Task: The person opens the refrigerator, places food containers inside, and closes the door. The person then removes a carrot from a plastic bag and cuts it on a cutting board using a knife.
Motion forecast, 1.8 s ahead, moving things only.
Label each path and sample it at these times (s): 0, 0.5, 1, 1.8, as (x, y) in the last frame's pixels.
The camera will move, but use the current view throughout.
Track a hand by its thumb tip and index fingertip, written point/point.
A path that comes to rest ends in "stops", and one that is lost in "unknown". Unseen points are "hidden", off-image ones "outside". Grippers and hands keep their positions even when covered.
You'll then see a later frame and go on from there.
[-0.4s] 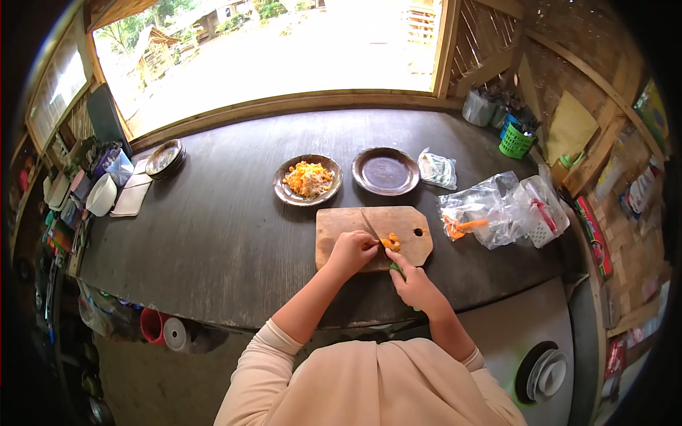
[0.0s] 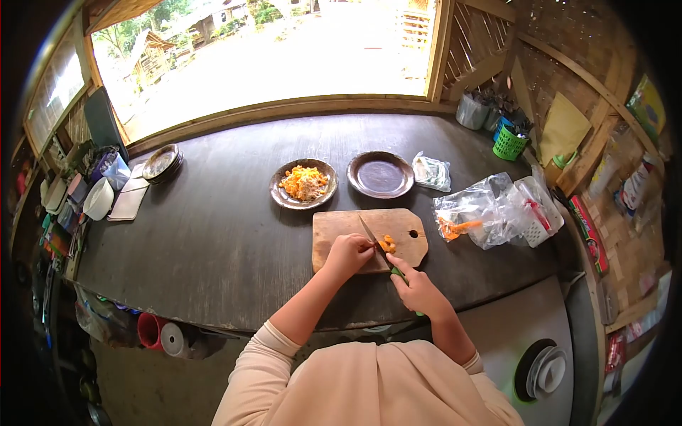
green-handled knife: (387, 260) (386, 259) (383, 256) (405, 249)
right hand: (395, 274)/(389, 253) (395, 275)/(389, 253) (389, 272)/(384, 251) (409, 265)/(408, 245)

